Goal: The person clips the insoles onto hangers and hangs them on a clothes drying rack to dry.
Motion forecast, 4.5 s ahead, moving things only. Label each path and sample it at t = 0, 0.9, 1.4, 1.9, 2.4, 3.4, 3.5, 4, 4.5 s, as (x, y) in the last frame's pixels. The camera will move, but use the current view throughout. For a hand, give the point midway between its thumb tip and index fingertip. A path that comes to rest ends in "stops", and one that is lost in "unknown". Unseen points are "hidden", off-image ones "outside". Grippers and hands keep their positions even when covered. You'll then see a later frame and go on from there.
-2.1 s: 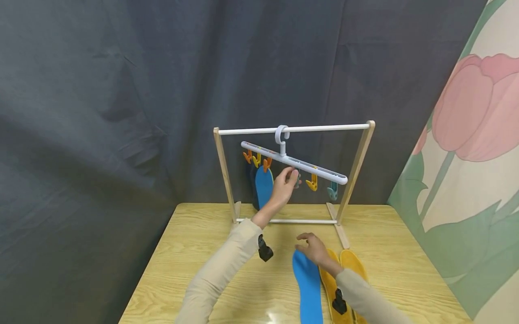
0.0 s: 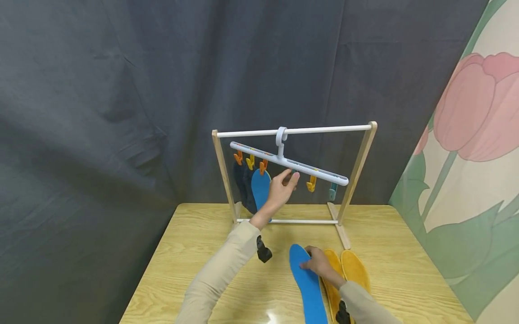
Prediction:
blue insole: (308, 284) (300, 255) (295, 240) (293, 235) (291, 229) (290, 224) (290, 224) (288, 223) (286, 221)
right hand: (308, 258) (305, 230) (301, 222) (302, 216) (301, 211) (302, 206) (302, 205) (301, 203) (299, 200)

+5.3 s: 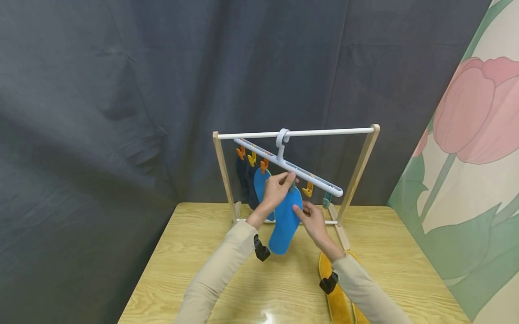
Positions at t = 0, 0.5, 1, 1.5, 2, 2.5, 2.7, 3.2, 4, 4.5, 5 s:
blue insole: (286, 220) (290, 221) (291, 221) (292, 221) (292, 222) (292, 220) (292, 219) (295, 219) (301, 216) stops
left hand: (301, 178) (303, 179) (302, 179) (302, 177) (299, 177) (297, 179) (300, 183) (311, 189) (320, 189) (322, 186) (324, 182)
right hand: (300, 204) (302, 210) (302, 212) (301, 218) (301, 224) (300, 227) (299, 227) (301, 228) (315, 238) (325, 246) (329, 257)

